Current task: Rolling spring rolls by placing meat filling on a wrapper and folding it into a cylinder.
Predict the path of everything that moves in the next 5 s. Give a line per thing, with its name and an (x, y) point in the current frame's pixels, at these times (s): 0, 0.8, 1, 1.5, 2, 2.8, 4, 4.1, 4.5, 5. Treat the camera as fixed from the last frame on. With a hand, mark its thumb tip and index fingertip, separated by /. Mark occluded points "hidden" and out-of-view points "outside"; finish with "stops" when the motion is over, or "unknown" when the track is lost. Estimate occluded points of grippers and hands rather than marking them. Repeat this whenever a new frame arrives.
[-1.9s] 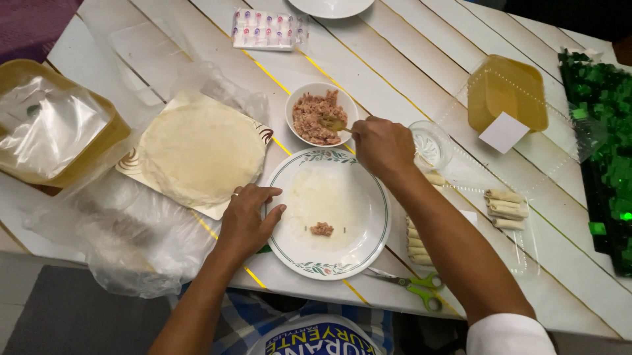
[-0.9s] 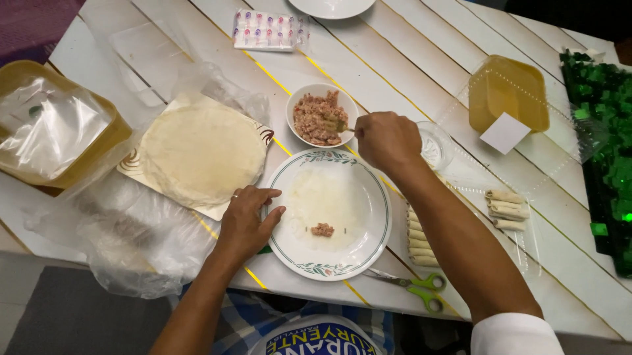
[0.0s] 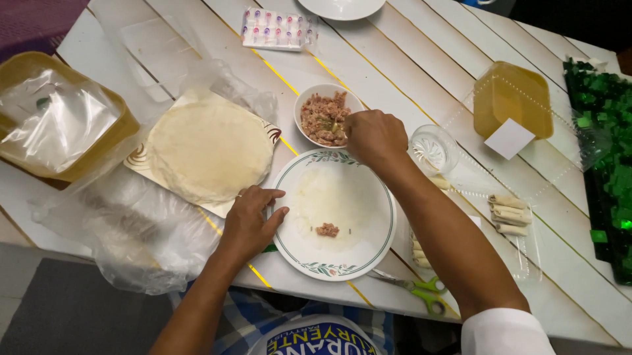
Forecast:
gold fork: (345, 128) (372, 166) (375, 189) (369, 227) (378, 231) (387, 236) (400, 224) (398, 211) (374, 170) (348, 125)
small portion of pink meat filling: (327, 230) (327, 230) (327, 230) (327, 230) (334, 229) (337, 230) (347, 235) (347, 234) (331, 231) (331, 231)
left hand: (283, 208)/(283, 193) (285, 202)/(285, 186) (295, 204)/(298, 186) (332, 233)/(333, 209) (338, 223)/(338, 214) (350, 155)/(346, 135) (344, 232)/(343, 219) (338, 229)/(337, 222) (304, 221)/(304, 204) (300, 197)/(303, 189)
right hand: (361, 133)/(356, 137) (385, 173)/(379, 169) (389, 197)/(381, 192) (381, 235)/(376, 232) (388, 239)/(383, 234) (399, 240)/(392, 233) (411, 231)/(405, 227) (409, 220)/(404, 214) (378, 142)/(373, 136) (367, 131)/(353, 125)

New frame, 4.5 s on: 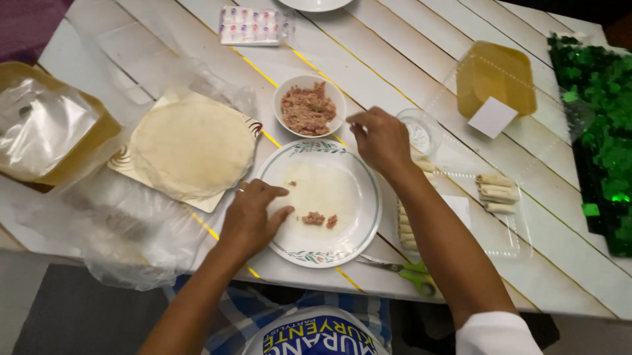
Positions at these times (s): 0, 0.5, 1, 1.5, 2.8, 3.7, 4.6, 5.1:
gold fork: (353, 156) (326, 114) (337, 116) stops
left hand: (286, 210)/(286, 194) (283, 188)/(285, 179) (292, 184)/(291, 183) (315, 212)/(317, 210) (306, 222)/(305, 220) stops
right hand: (356, 127)/(350, 122) (344, 118)/(330, 113) (338, 224)/(326, 215) (331, 220)/(331, 216) (323, 226)/(320, 220) (314, 228)/(313, 217) (315, 223)/(313, 218) (312, 222)/(309, 218)

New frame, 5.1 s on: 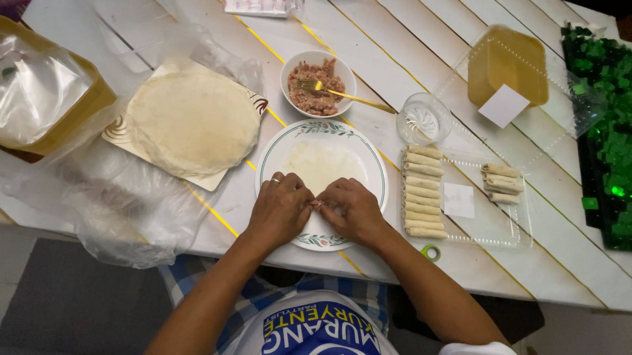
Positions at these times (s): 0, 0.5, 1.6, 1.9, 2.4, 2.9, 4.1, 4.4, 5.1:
small portion of pink meat filling: (315, 203) (319, 201) (327, 205) (326, 205) (321, 204) stops
right hand: (319, 204)/(316, 200) (327, 202)/(321, 197) (350, 196)/(348, 189) (347, 189)/(345, 182) (341, 120)/(335, 113) (321, 103)/(322, 93) (325, 208)/(324, 195) (322, 206)/(322, 199) (322, 204)/(319, 200)

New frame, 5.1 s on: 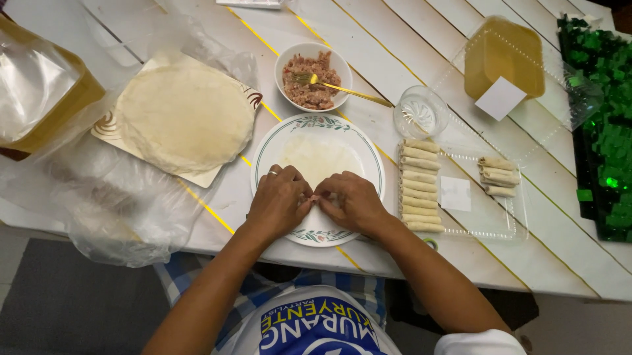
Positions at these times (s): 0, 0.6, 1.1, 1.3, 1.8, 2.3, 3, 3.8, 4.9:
right hand: (319, 199)/(316, 195) (323, 197)/(318, 195) (326, 202)/(323, 198) (322, 204)/(320, 195) (323, 198)/(324, 197) (335, 195)/(335, 193) (338, 200)/(338, 195) (334, 199)/(329, 195) (336, 205)/(330, 200)

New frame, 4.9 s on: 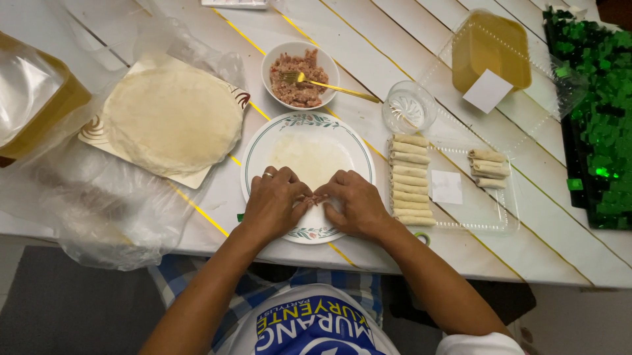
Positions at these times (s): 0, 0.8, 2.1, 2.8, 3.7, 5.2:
small portion of pink meat filling: (314, 199) (311, 200) (308, 200) (308, 201) (302, 200) (301, 198)
left hand: (305, 201)/(308, 197) (308, 198)/(306, 195) (301, 203)/(302, 196) (303, 201)/(305, 195) (291, 202)/(293, 196) (277, 207)/(285, 184)
right hand: (325, 201)/(319, 196) (318, 201)/(315, 196) (314, 201)/(310, 195) (313, 200)/(314, 197) (307, 201)/(309, 197) (302, 200)/(298, 191)

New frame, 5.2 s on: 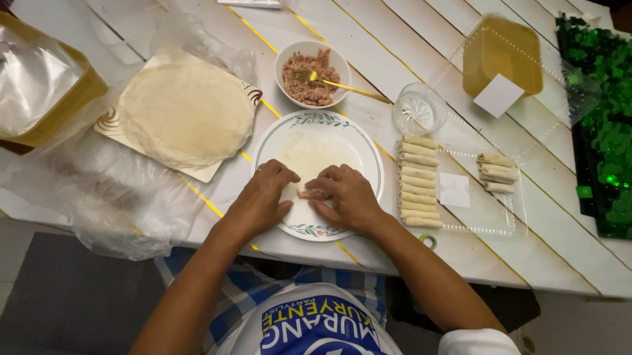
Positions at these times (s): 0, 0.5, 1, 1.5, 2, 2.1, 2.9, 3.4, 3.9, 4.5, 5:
small portion of pink meat filling: (311, 195) (308, 194) (310, 194) (308, 194) (314, 193) (316, 193) (316, 193) (315, 192) (312, 191) (319, 192) (325, 192)
left hand: (287, 203)/(296, 180) (283, 196)/(290, 183) (286, 196)/(290, 182) (289, 199)/(290, 179) (289, 198)/(291, 180) (289, 199)/(292, 181) (295, 198)/(298, 189) (290, 198)/(296, 180) (293, 197)/(297, 186) (297, 194)/(303, 186) (317, 195)/(322, 186)
right hand: (312, 197)/(308, 188) (303, 193)/(301, 188) (305, 199)/(309, 187) (306, 191)/(307, 186) (310, 200)/(309, 178) (319, 200)/(318, 180) (320, 198)/(320, 185) (320, 195)/(318, 186) (316, 195)/(312, 184) (336, 203)/(334, 180) (334, 198)/(333, 186)

